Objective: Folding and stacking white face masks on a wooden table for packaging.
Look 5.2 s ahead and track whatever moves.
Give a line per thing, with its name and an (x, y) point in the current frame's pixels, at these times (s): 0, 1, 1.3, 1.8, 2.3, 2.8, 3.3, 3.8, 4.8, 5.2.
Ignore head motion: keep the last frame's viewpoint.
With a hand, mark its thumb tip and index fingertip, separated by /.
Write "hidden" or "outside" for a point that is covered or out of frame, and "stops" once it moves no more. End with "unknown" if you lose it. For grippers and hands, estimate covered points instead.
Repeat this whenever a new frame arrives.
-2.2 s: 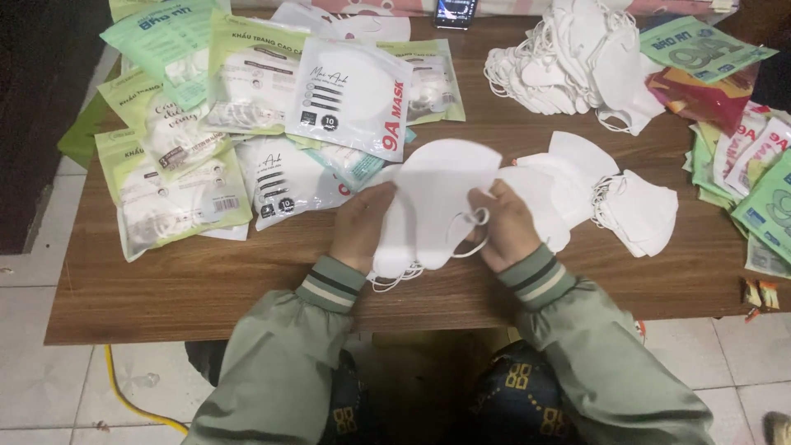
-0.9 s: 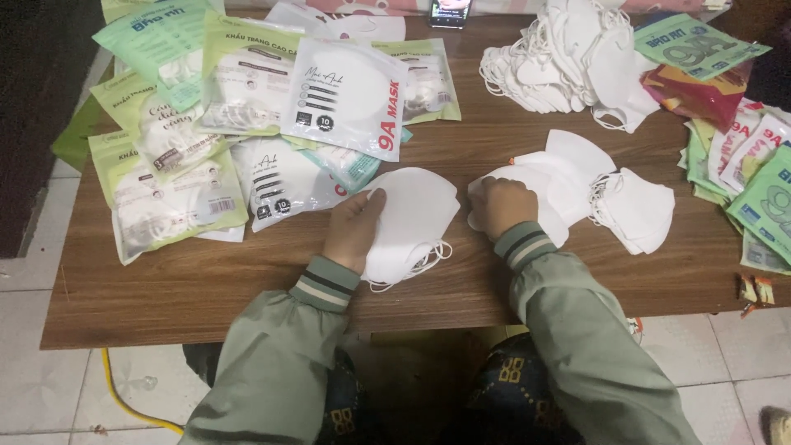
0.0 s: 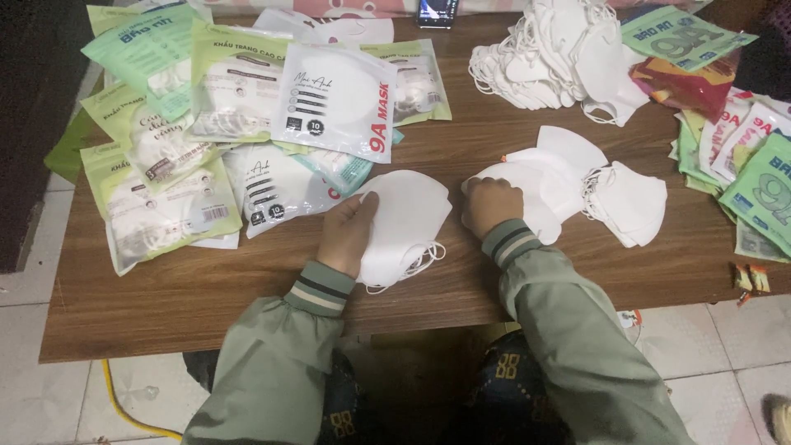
white face mask: (501, 195) (422, 207) (411, 212) (406, 215) (408, 217) (409, 218) (409, 219) (403, 218) hidden hidden
white face mask: hidden (512, 197) (512, 197) (512, 197) (506, 195) (508, 194) (510, 192) (498, 165) (408, 206) (402, 209)
left hand: (375, 193)/(382, 197) (375, 192)/(384, 198) (373, 186)/(380, 193) (372, 192)/(378, 197) (375, 190)/(382, 196) (383, 191)/(384, 197) (384, 191)/(383, 198) (377, 190)/(347, 181) (368, 184)/(378, 176) (367, 188)/(370, 175)
right hand: (471, 201)/(476, 196) (466, 191)/(456, 187) (456, 192)/(450, 187) (468, 208)/(480, 187) (478, 210)/(483, 189) (481, 212)/(477, 194) (485, 207)/(481, 200) (535, 150)/(533, 142) (452, 162)/(442, 160) (450, 170)/(436, 159)

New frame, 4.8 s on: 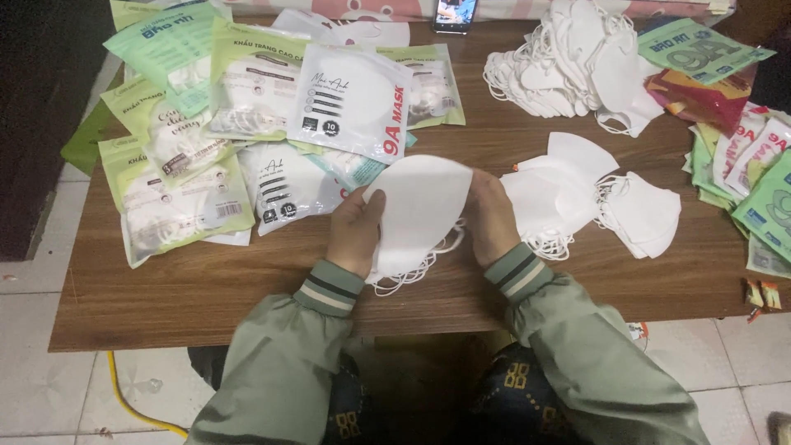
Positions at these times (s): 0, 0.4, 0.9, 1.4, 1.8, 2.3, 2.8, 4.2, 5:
white face mask: (529, 205) (529, 205) (529, 205) (529, 205) (518, 206) (443, 220) (428, 224) (419, 222) (414, 217)
white face mask: hidden hidden hidden hidden hidden (531, 203) (531, 203) (502, 186) (477, 199)
left hand: (380, 186)/(390, 179) (379, 190)/(382, 177) (398, 207)/(408, 192) (384, 202)/(394, 185) (391, 205)/(401, 189) (433, 211)/(416, 193) (407, 204)/(410, 203) (385, 195)/(392, 196) (383, 198)/(388, 195)
right hand: (464, 167)/(453, 165) (463, 175)/(448, 163) (443, 195)/(446, 171) (533, 202)/(564, 177) (549, 195)/(555, 182) (454, 214)/(458, 210) (456, 198)/(459, 175) (539, 171)/(540, 165) (488, 182)/(499, 167)

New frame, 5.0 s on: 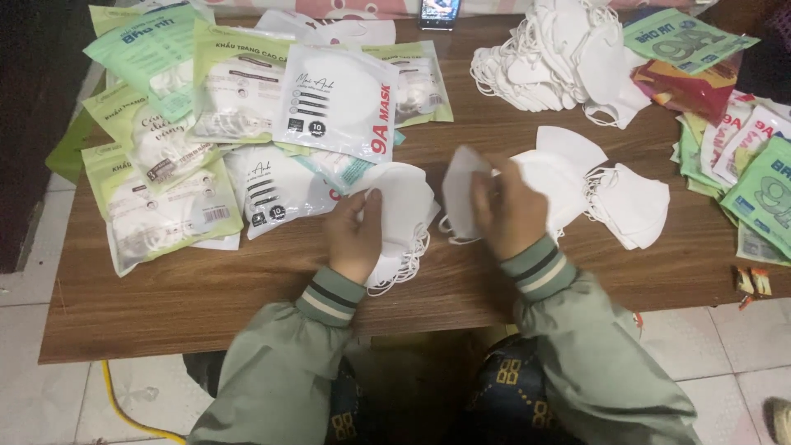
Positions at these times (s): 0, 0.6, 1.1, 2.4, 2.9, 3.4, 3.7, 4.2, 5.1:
white face mask: (465, 193) (411, 222) (409, 218) (413, 217) (413, 218) (413, 220) (410, 221) (406, 220) hidden
white face mask: hidden (521, 199) (521, 199) (521, 199) (521, 199) (514, 203) (513, 202) (506, 176) (416, 222)
left hand: (374, 195)/(379, 192) (397, 209)/(406, 207) (384, 206)/(399, 208) (367, 198)/(378, 201) (376, 197)/(378, 201) (375, 193)/(383, 197) (376, 195)/(380, 198) (375, 196)/(374, 200) (383, 193)/(389, 196)
right hand: (477, 175)/(487, 161) (416, 218)/(419, 168) (403, 226)/(423, 170) (482, 199)/(483, 185) (528, 196)/(557, 177) (535, 198)/(549, 187) (559, 171)/(561, 164) (544, 162)/(548, 158) (447, 195)/(447, 189)

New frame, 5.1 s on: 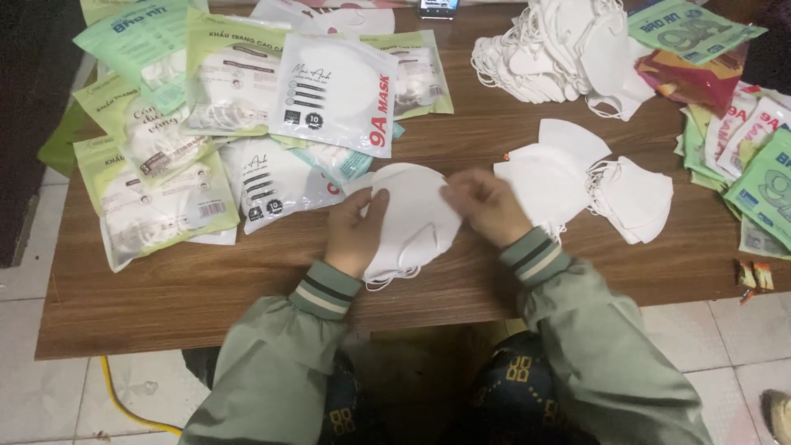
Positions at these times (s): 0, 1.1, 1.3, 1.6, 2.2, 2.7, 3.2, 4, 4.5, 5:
white face mask: (534, 188) (534, 188) (519, 197) (516, 197) (441, 211) (414, 229) (415, 230) (416, 227) (412, 230) (411, 232)
left hand: (381, 186)/(388, 190) (378, 189)/(384, 191) (383, 191)/(385, 193) (386, 190)/(376, 192) (382, 190)/(388, 190) (391, 197)/(403, 196) (408, 202)/(409, 194) (400, 208)/(411, 197) (402, 210)/(411, 200) (404, 214)/(412, 202)
right hand: (447, 189)/(447, 182) (534, 194)/(558, 175) (535, 195)/(557, 175) (544, 187)/(550, 175) (462, 201)/(466, 189) (435, 221)/(441, 214) (431, 216)/(446, 192) (528, 172)/(538, 158) (535, 191)/(565, 173) (534, 196)/(561, 181)

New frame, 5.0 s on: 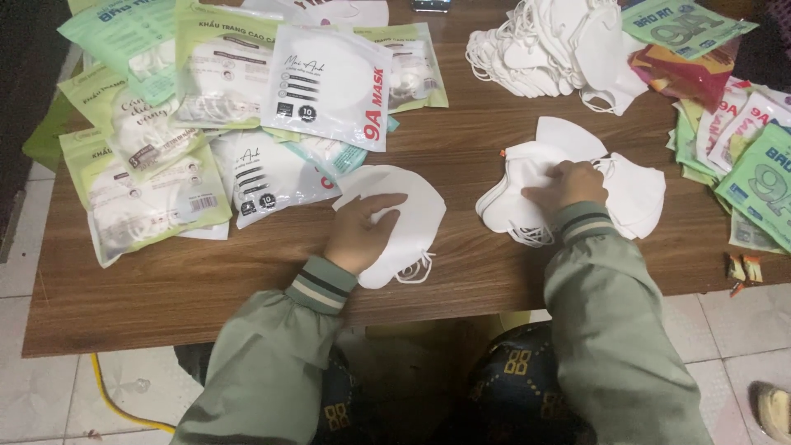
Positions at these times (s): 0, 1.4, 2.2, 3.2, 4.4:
white face mask: (524, 189) (413, 223) (416, 214) (409, 232) (401, 231)
white face mask: hidden (542, 181) (542, 181) (519, 190) (498, 195)
left hand: (397, 209)/(405, 197) (398, 197)/(406, 205) (384, 192)/(395, 193) (395, 200)/(389, 205) (391, 196)/(390, 202)
right hand: (527, 191)/(553, 175) (424, 210)/(431, 169) (464, 170)/(466, 160) (511, 166)/(515, 157) (524, 159)/(526, 150)

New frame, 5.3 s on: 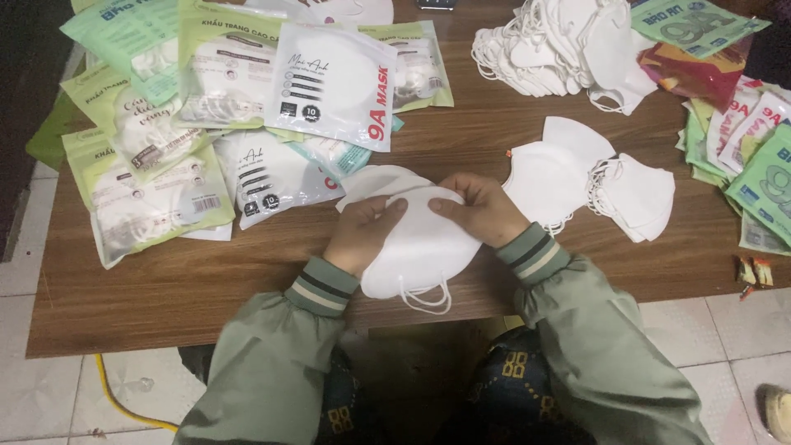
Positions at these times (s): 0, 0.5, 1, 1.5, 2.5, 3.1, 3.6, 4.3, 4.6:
white face mask: (424, 240) (411, 235) (411, 236) (406, 235) hidden hidden hidden hidden hidden
white face mask: (546, 183) (546, 183) (526, 190) (507, 184) (411, 234) (411, 235) (404, 235) hidden hidden
white face mask: hidden hidden hidden hidden (535, 187) (535, 187) (522, 190) (436, 228) (422, 234)
left hand: (406, 197)/(408, 204) (400, 197)/(398, 200) (397, 194)/(397, 198) (393, 197)/(389, 200) (401, 193)/(399, 198) (397, 193)/(397, 196) (405, 193)/(398, 194) (400, 196)/(406, 197) (405, 197)/(411, 201)
right hand: (432, 203)/(433, 200) (531, 189)/(556, 166) (533, 191)/(558, 172) (540, 149)/(546, 143) (444, 182)/(443, 179) (533, 190)/(565, 163) (543, 176)/(556, 164) (457, 191)/(458, 187) (438, 203)/(439, 201)

